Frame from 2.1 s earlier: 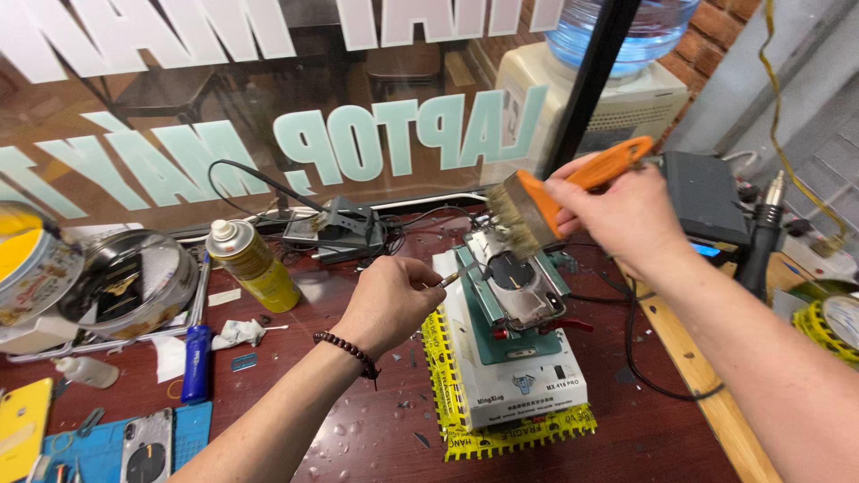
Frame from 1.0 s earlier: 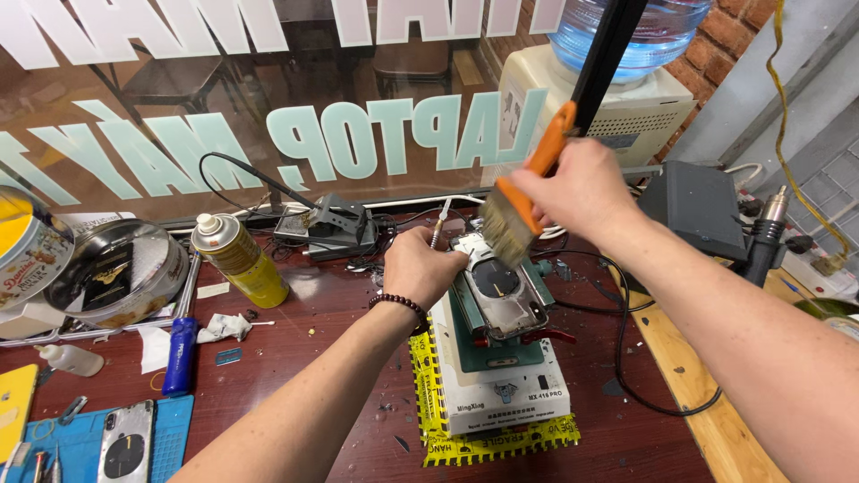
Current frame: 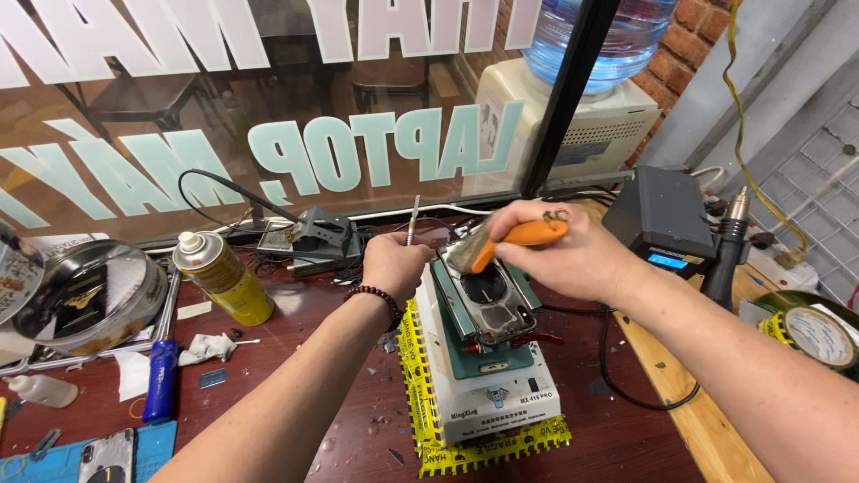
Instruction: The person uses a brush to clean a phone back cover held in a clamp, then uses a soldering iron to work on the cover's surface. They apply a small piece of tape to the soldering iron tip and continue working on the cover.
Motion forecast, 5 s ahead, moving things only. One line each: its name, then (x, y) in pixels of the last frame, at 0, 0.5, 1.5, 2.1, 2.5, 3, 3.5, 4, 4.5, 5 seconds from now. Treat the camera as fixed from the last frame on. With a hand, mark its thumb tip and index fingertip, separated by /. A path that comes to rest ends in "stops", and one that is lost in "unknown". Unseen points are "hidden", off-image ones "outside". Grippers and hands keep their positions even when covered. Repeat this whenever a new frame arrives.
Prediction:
orange-handled paintbrush: (499, 243) (563, 230) (562, 236) (583, 237) (600, 247) (633, 396) (645, 407) stops
slim metal craft knife: (411, 228) (455, 212) (444, 217) (451, 217) (458, 212) (470, 222) (446, 241) (466, 254) (455, 258) (449, 288)
left hand: (433, 251)/(435, 249) (462, 243)/(450, 236) (449, 244)/(442, 240) (447, 230)/(434, 234) (452, 235)/(454, 230) (470, 243)/(466, 234) (452, 191)/(468, 206) (435, 189)/(440, 197) (426, 225)/(428, 229) (425, 250)/(420, 265)
right hand: (498, 248)/(494, 236) (534, 243)/(540, 227) (533, 241)/(538, 223) (536, 251)/(542, 230) (578, 250)/(584, 246) (626, 360)/(640, 386) (560, 275)/(554, 266) (476, 282)/(469, 266) (472, 293)/(463, 285) (460, 307)/(460, 324)

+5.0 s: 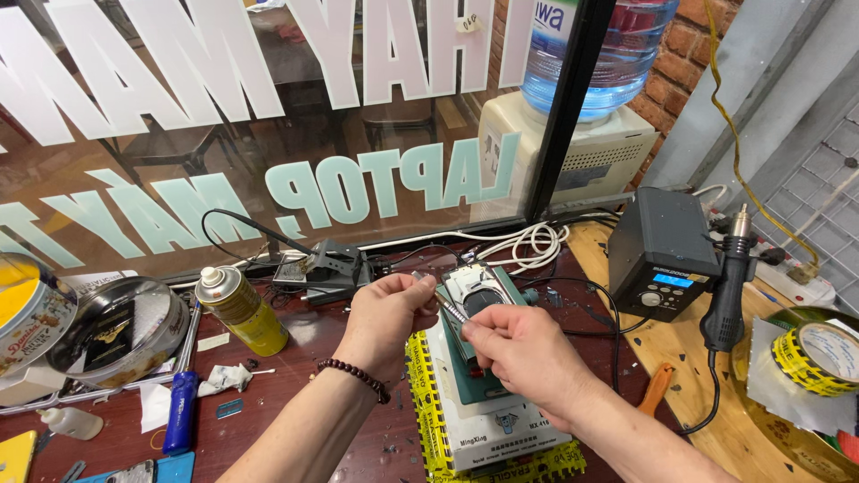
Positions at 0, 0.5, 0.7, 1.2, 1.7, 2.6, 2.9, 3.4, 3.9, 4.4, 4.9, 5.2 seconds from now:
slim metal craft knife: (456, 313) (525, 298) (510, 301) (499, 294) (506, 301) (499, 299) (492, 297) (497, 292) (504, 302) (493, 297) stops
left hand: (432, 276)/(428, 292) (450, 273)/(449, 268) (466, 272)/(467, 259) (472, 275)/(473, 272) (453, 267)/(458, 271) (451, 267)/(457, 263) (451, 274)/(458, 263) (464, 273)/(465, 264) (399, 259)/(400, 255) (452, 260)/(447, 255) (462, 285)/(450, 267) (452, 275)/(450, 266)
right hand: (467, 331)/(468, 349) (537, 319)/(532, 299) (523, 321)/(513, 306) (510, 310)/(506, 292) (522, 320)/(515, 305) (514, 320)/(507, 303) (503, 314)/(494, 299) (509, 312)/(502, 294) (516, 319)/(507, 299) (504, 315)/(499, 296) (500, 305)/(496, 288) (501, 305)/(496, 285)

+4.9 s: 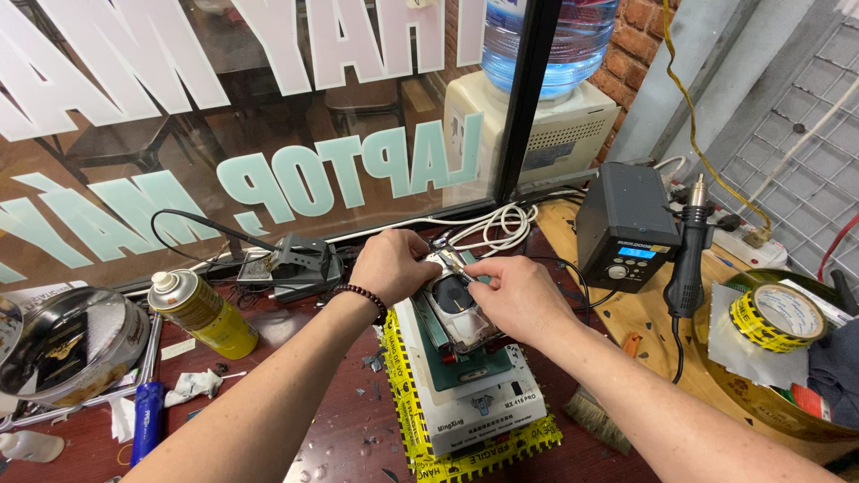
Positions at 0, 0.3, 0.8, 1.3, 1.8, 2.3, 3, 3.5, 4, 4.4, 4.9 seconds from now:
slim metal craft knife: (463, 274) (467, 275) (468, 279) (463, 277) (465, 276) (469, 273) (464, 317) (459, 304) (477, 298) (463, 303) (453, 301)
left hand: (435, 272)/(422, 255) (424, 263)/(422, 254) (420, 250)/(425, 246) (420, 253)/(410, 257) (393, 247)/(391, 234) (429, 261)/(430, 253) (374, 268)/(383, 254) (421, 286)/(430, 277) (427, 284)/(427, 279) (419, 270)/(425, 260) (398, 271)/(408, 269)
right hand: (473, 289)/(468, 272) (473, 289)/(468, 270) (475, 294)/(470, 276) (473, 294)/(466, 277) (471, 291)/(465, 272) (480, 291)/(476, 272) (477, 330)/(468, 313) (474, 317)/(465, 297) (489, 316)/(482, 295) (480, 319)/(471, 302) (469, 313)/(465, 298)

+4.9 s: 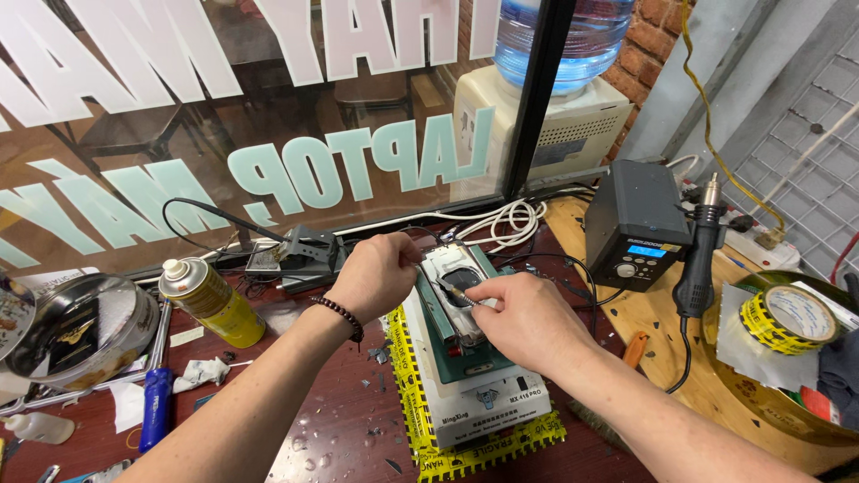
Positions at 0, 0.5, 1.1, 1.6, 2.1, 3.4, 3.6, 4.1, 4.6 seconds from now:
slim metal craft knife: (460, 295) (469, 292) (452, 294) (483, 282) (483, 281) (511, 307) (522, 303) (506, 299) (493, 289)
left hand: (406, 264)/(415, 263) (419, 270)/(427, 265) (413, 265)/(426, 264) (428, 270)/(416, 266) (385, 231)/(381, 238) (462, 300)/(447, 272) (483, 312)/(468, 295) (470, 300)/(468, 301) (470, 304)/(467, 299)
right hand: (477, 308)/(473, 293) (480, 307)/(473, 288) (470, 307)/(462, 290) (486, 297)/(482, 276) (490, 301)/(484, 278) (528, 324)/(515, 301) (531, 318)/(524, 296) (516, 311)/(506, 292) (505, 297)/(493, 280)

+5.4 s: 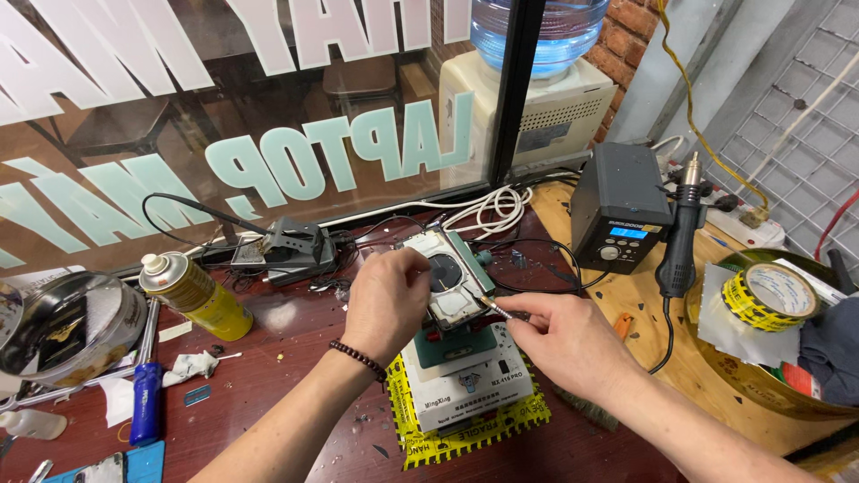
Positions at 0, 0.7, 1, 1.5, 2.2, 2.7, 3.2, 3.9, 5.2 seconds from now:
orange-handled paintbrush: (597, 381) (597, 381) (597, 381) (597, 381) (597, 381) (597, 381) (597, 381) (597, 381) (598, 276)
slim metal craft knife: (502, 311) (486, 307) (500, 322) (489, 326) (501, 305) (499, 268) (509, 302) (518, 276) (356, 345)
left hand: (423, 277)/(422, 272) (395, 272)/(399, 277) (342, 323)/(344, 305) (431, 329)/(437, 309) (429, 306)/(423, 303) (337, 333)/(326, 345) (467, 306)/(423, 240) (467, 264)/(456, 257) (366, 271)/(375, 282)
right hand: (508, 323)/(500, 301) (502, 323)/(484, 300) (513, 340)/(495, 314) (505, 347)/(491, 320) (512, 321)/(500, 300) (505, 281)/(500, 259) (515, 312)/(511, 294) (531, 296)/(529, 277) (605, 252)/(590, 258)

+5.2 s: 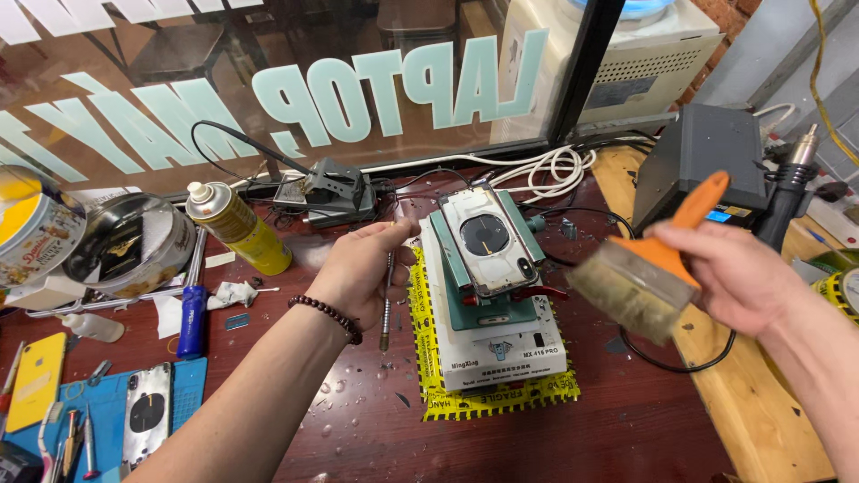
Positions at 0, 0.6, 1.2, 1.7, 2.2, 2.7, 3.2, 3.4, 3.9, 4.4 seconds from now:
orange-handled paintbrush: (655, 258) (523, 202) (586, 123) (515, 178) (613, 168) (635, 366) (631, 418) stops
slim metal craft knife: (388, 295) (400, 288) (408, 277) (409, 285) (403, 287) (417, 282) (494, 252) (487, 267) (493, 240) (482, 246)
left hand: (405, 222)/(413, 235) (421, 221)/(433, 237) (424, 220)/(436, 236) (425, 219)/(435, 235) (414, 222)/(428, 232) (417, 227)/(430, 227) (466, 226)/(473, 224) (457, 228)/(463, 236) (462, 215)/(466, 214) (443, 212)/(455, 212)
right hand: (669, 232)/(649, 236) (539, 171)/(543, 173) (573, 111)/(580, 112) (521, 161)/(522, 164) (613, 157)/(613, 158) (620, 355)/(631, 333) (496, 274)/(487, 234) (486, 292)/(481, 253) (512, 264)/(500, 239) (488, 272)/(485, 235)

